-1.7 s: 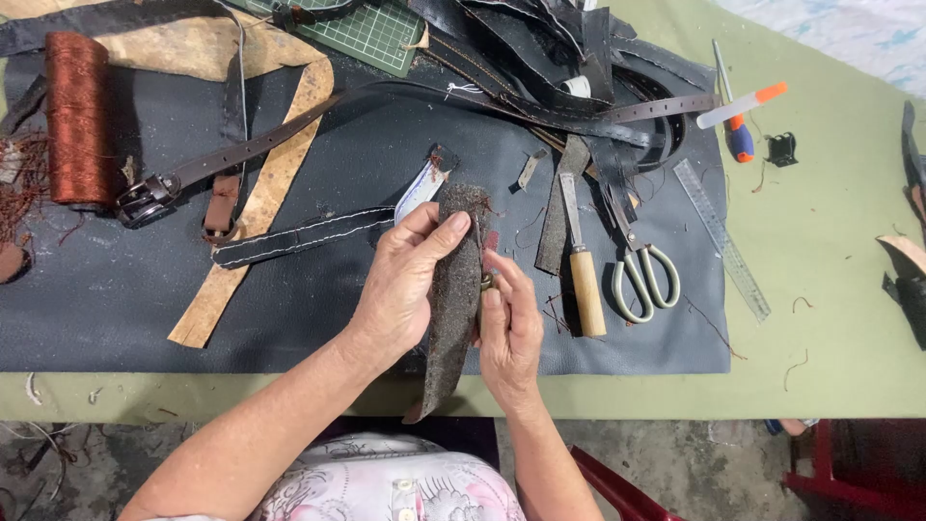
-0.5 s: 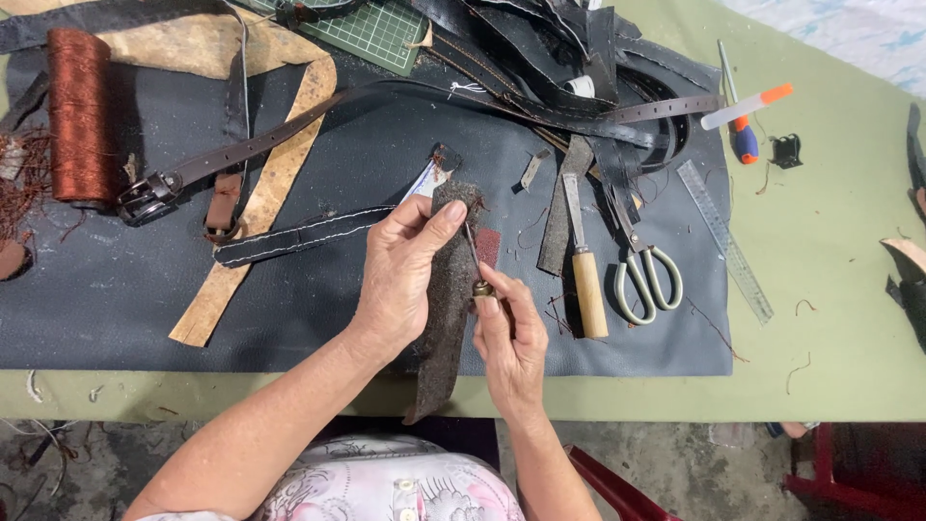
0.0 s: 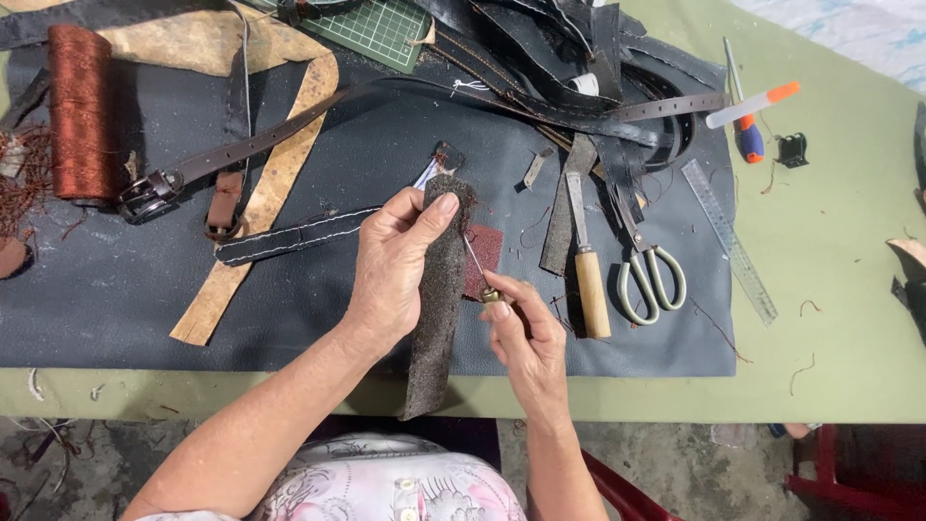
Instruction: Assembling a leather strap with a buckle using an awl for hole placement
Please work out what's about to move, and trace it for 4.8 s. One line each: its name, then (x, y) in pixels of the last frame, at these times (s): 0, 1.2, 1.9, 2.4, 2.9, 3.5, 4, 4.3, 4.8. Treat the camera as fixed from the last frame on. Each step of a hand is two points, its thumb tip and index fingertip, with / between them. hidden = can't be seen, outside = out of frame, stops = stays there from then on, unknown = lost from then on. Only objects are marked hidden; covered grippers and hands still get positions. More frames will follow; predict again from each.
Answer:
grey-backed leather strip with brown stitching: (438, 294) (472, 256) (466, 248) (455, 247) (443, 245) (440, 240) (438, 243) (432, 232) (434, 232)
small wooden-handled awl: (492, 297) (506, 284) (506, 280) (518, 269) (539, 245) (513, 244) stops
left hand: (459, 199)/(448, 226) (458, 215)/(450, 213) (450, 216)/(436, 221) (439, 214)/(428, 189) (414, 198)/(393, 163) (419, 205)/(395, 165) (406, 191)/(369, 148) (390, 165)/(375, 160) (394, 166)/(390, 176)
right hand: (499, 303)/(486, 275) (510, 293)/(507, 260) (498, 288)/(507, 260) (529, 280)/(521, 245) (532, 255)/(534, 234) (455, 234)/(457, 238) (464, 297)/(460, 281) unknown

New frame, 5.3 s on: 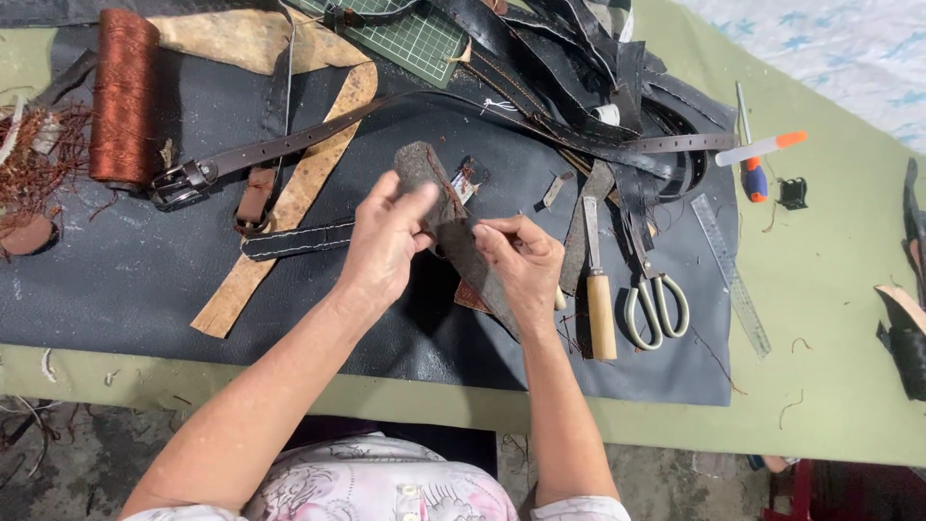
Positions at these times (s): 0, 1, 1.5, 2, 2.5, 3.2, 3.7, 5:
small wooden-handled awl: (557, 294) (539, 257) (512, 303) (483, 310) (487, 316) (479, 308) (493, 300) (478, 298)
left hand: (429, 187)/(422, 175) (436, 193)/(433, 189) (444, 212)/(441, 211) (449, 220)/(447, 216) (448, 216)/(445, 209) (453, 239)/(447, 228) (465, 244)/(459, 233) (477, 247)/(465, 245)
right hand: (473, 228)/(479, 224) (532, 270)/(546, 247) (510, 313)/(507, 293) (484, 322)/(483, 290) (489, 325)/(486, 293) (486, 322)/(477, 295) (485, 306)/(494, 284) (484, 307)/(473, 279)

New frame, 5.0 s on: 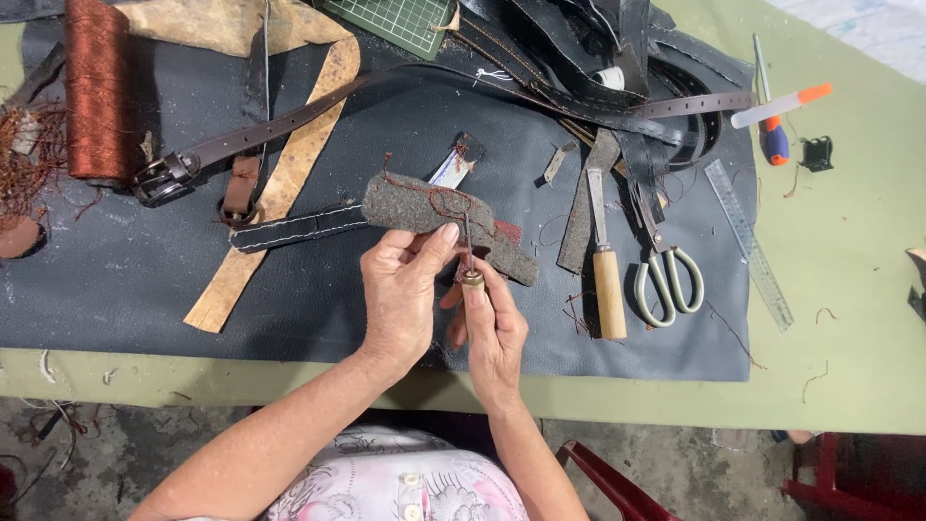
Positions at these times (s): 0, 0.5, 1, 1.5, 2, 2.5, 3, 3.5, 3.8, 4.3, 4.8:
small wooden-handled awl: (472, 281) (464, 290) (470, 298) (492, 287) (495, 293) (506, 283) (552, 242) stops
left hand: (468, 227)/(456, 226) (447, 211)/(434, 224) (442, 220)/(433, 224) (438, 218)/(432, 208) (438, 215)/(435, 205) (438, 205)/(431, 207) (448, 193)/(440, 193) (448, 208)/(444, 202) (458, 212)/(452, 198) (448, 194)/(443, 185) (464, 204)/(458, 201)
right hand: (480, 290)/(469, 261) (474, 298)/(458, 265) (481, 306)/(465, 271) (500, 296)/(481, 261) (499, 304)/(482, 275) (497, 287)/(495, 264) (539, 241)/(553, 214) (460, 242)/(458, 240) (475, 242)/(469, 248) (525, 250)/(524, 246) (468, 244)/(470, 240)

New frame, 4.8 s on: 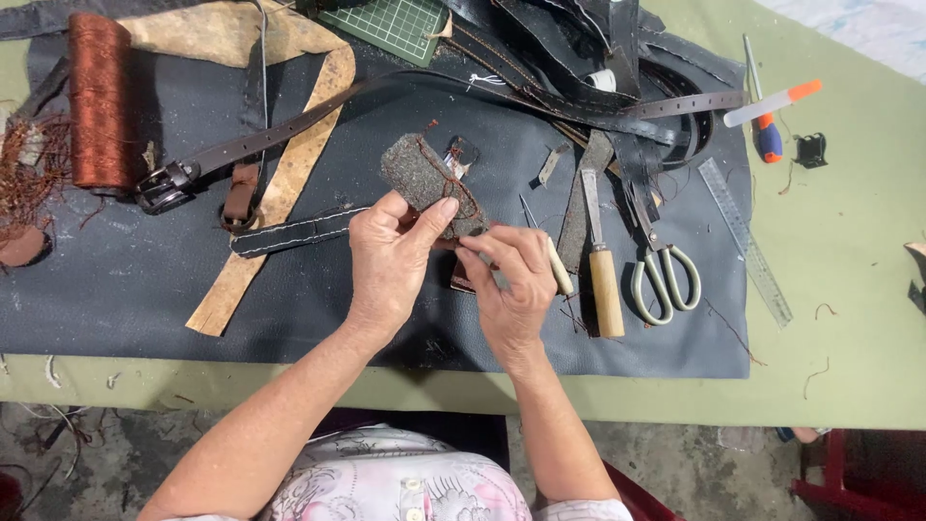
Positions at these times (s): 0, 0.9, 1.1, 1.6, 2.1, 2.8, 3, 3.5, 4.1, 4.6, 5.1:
grey-backed leather strip with brown stitching: (463, 216) (456, 216) (463, 215) (459, 215) (473, 210) (477, 210) (480, 198) (477, 201) (483, 210) (480, 212) (475, 213)
left hand: (456, 204)/(450, 200) (447, 191)/(442, 185) (450, 193)/(444, 194) (446, 190)/(445, 180) (450, 193)/(462, 179) (470, 199)/(472, 197) (472, 181)/(463, 191) (465, 188)/(462, 194) (482, 214)/(461, 211) (484, 218)/(470, 200) (465, 209)/(448, 215)
right hand: (460, 242)/(461, 238) (477, 246)/(494, 214) (453, 251)/(467, 231) (469, 238)/(471, 244) (497, 218)/(495, 222) (503, 212)/(500, 216) (507, 201)/(505, 197) (510, 192)/(502, 175) (523, 186)/(516, 174) (488, 201)/(487, 192) (485, 203)/(486, 204)

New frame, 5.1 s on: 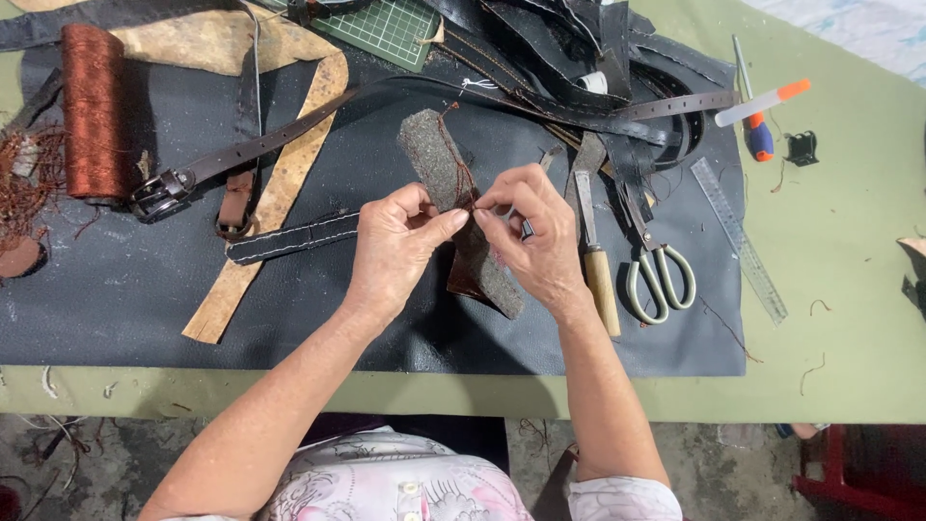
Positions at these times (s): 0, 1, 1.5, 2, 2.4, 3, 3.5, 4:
grey-backed leather strip with brown stitching: (469, 217) (455, 209) (460, 205) (455, 189) (471, 211) (458, 225) (493, 217) (517, 186)
left hand: (459, 213)/(443, 219) (443, 176)/(447, 201) (464, 196)/(443, 210) (471, 186)/(443, 197) (475, 207)/(458, 172) (454, 222)/(447, 165) (489, 242)/(486, 207) (482, 199)/(475, 156)
right hand: (478, 206)/(480, 208) (478, 206)/(480, 213) (471, 216)/(471, 219) (500, 228)/(497, 199) (489, 242)/(486, 247) (547, 345)/(547, 331) (512, 161)/(507, 158) (547, 136)/(547, 142)

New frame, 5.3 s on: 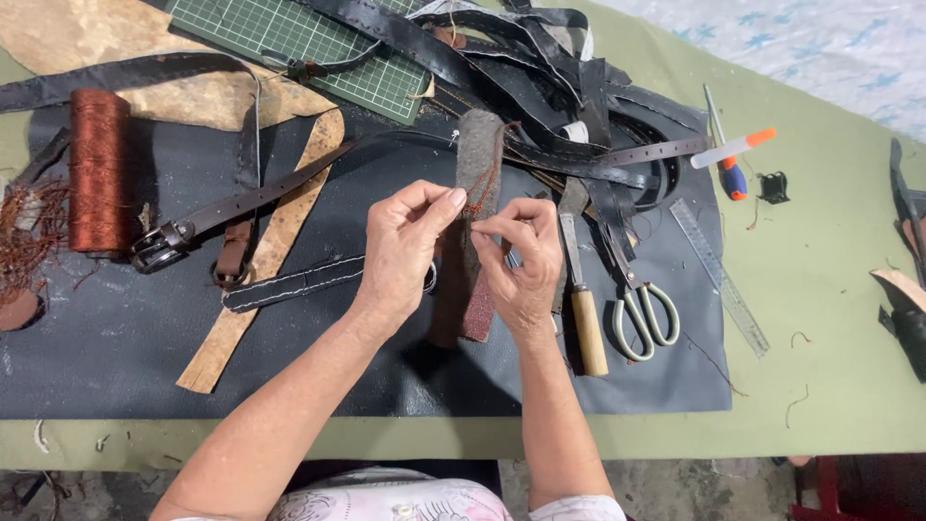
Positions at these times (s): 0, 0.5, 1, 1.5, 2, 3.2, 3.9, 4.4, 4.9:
grey-backed leather strip with brown stitching: (467, 224) (448, 235) (450, 248) (467, 263) (463, 269) stops
left hand: (463, 191)/(464, 203) (441, 201)/(447, 206) (445, 237)/(434, 205) (451, 244)/(450, 244) (455, 245)/(451, 244) (453, 243)/(447, 239) (451, 236)/(446, 234) (452, 242)/(446, 238) (447, 241)/(440, 230)
right hand: (475, 228)/(475, 225) (469, 208)/(466, 211) (460, 227)/(457, 230) (485, 220)/(481, 221) (459, 241)/(466, 229) (485, 226)/(479, 227) (467, 231)/(465, 233) (474, 224)/(472, 218) (482, 227)/(465, 236)

